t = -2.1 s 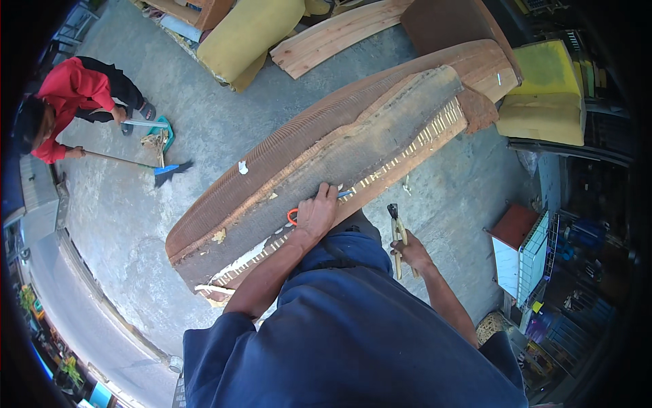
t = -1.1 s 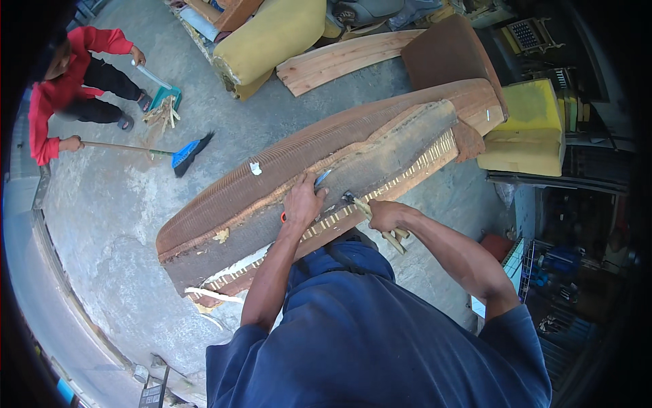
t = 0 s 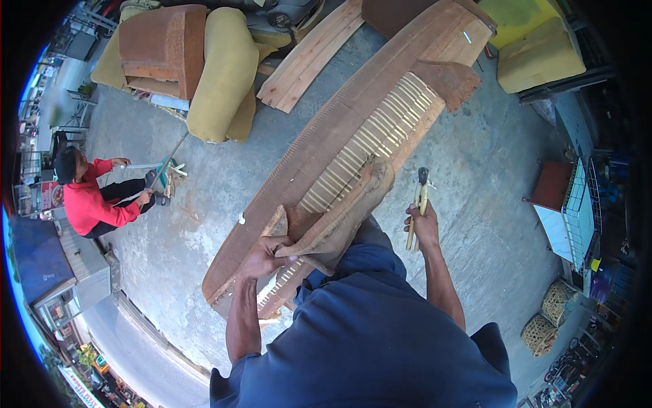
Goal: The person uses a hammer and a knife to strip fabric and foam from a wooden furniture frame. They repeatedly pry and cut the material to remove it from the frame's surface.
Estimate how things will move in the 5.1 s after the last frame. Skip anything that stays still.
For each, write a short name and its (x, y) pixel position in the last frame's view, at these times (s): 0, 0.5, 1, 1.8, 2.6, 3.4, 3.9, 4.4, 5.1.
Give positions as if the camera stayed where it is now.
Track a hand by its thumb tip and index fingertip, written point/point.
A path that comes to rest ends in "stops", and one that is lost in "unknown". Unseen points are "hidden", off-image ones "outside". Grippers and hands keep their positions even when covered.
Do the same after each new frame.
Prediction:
pincers with pale yellow handles: (420, 202) (385, 171) (400, 177) (403, 152) (407, 149) (403, 152) (397, 167) (404, 174) (410, 184)
orange-handled scissors: (278, 225) (260, 247) (263, 239) (270, 238) stops
long strip of brown upholstery fabric with grey backing: (314, 240) (278, 214) (276, 211) stops
left hand: (297, 250)/(296, 246) (246, 231)/(247, 227) (247, 219)/(253, 221) (255, 215)/(262, 219) stops
right hand: (410, 205)/(411, 203) (391, 184)/(393, 169) (404, 186)/(402, 174) (410, 160)/(414, 155) (420, 159)/(415, 148) (413, 159)/(415, 157) (403, 177)/(407, 170) (406, 185)/(410, 178) (405, 185)/(405, 183)

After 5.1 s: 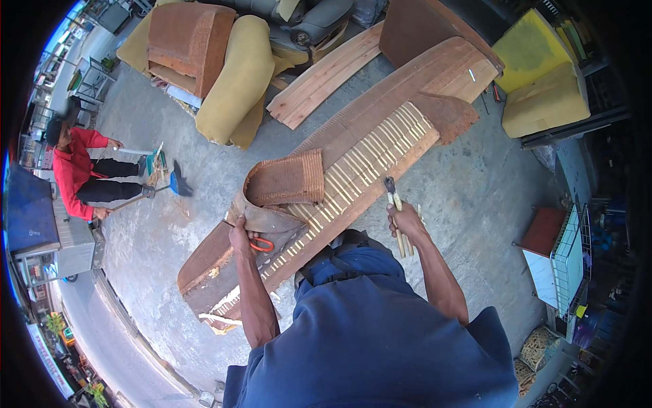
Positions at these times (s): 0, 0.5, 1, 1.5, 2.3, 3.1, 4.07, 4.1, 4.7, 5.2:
pincers with pale yellow handles: (396, 210) (380, 234) (370, 208) (351, 202) (351, 202) (351, 202) (351, 202) (351, 202) (354, 204) (367, 284)
orange-handled scissors: (252, 239) (251, 211) (291, 159) (317, 233) (331, 247) (331, 245) (327, 243) (330, 243) (329, 250) (339, 247)
long strip of brown upholstery fabric with grey backing: (267, 214) (274, 218) (282, 217) (266, 223) (290, 217) (299, 206) stops
left hand: (242, 214)/(247, 219) (248, 183)/(254, 188) (304, 153)/(301, 143) (297, 215)/(291, 196) (327, 188)/(320, 166) (310, 212)/(313, 198) (305, 230)/(306, 218) (314, 240)/(319, 227) (326, 250)/(335, 244) (333, 247)/(341, 240)
right hand: (391, 210)/(392, 209) (384, 247)/(379, 220) (366, 218)/(371, 192) (315, 256)/(321, 239) (332, 249)/(333, 247) (332, 248)/(333, 248) (331, 245)/(335, 244) (332, 244)/(337, 243) (346, 223)/(374, 211) (358, 288)/(363, 284)

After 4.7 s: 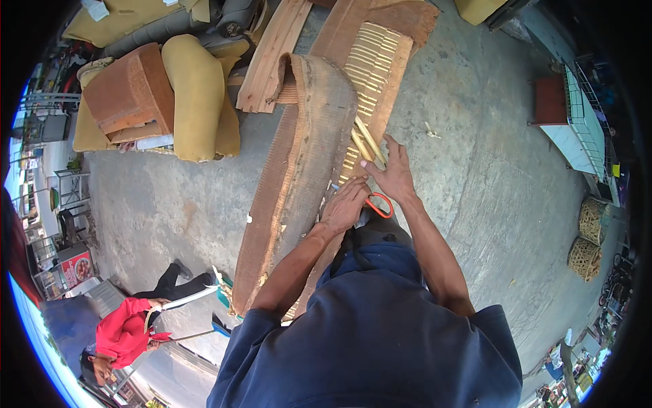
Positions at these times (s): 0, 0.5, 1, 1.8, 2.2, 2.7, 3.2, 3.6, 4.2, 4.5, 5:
pincers with pale yellow handles: (365, 140) (420, 213) (419, 234) (421, 226) (397, 216) (367, 108) (370, 111) (370, 111) (370, 111) (372, 107) (390, 120)
orange-handled scissors: (365, 200) (371, 191) (373, 190) (372, 187) (370, 186) (364, 187) (361, 198) (361, 201) (373, 180) (353, 149) (353, 149)
left hand: (362, 200)/(367, 191) (367, 194)/(371, 184) (366, 193)/(371, 184) (367, 190)/(373, 178) (367, 192)/(373, 180) (363, 192)/(370, 180) (311, 186)/(300, 179) (312, 184)/(305, 182) (311, 184)/(302, 182) (327, 185)/(323, 175) (313, 177)/(298, 168)
right hand: (368, 164)/(387, 139) (412, 222)/(414, 216) (402, 241)/(406, 237) (408, 231)/(413, 228) (392, 230)/(396, 225) (385, 155)/(387, 131) (365, 204)/(365, 197) (357, 196)/(364, 213) (370, 186)/(382, 198) (368, 143)/(377, 126) (388, 150)/(395, 134)

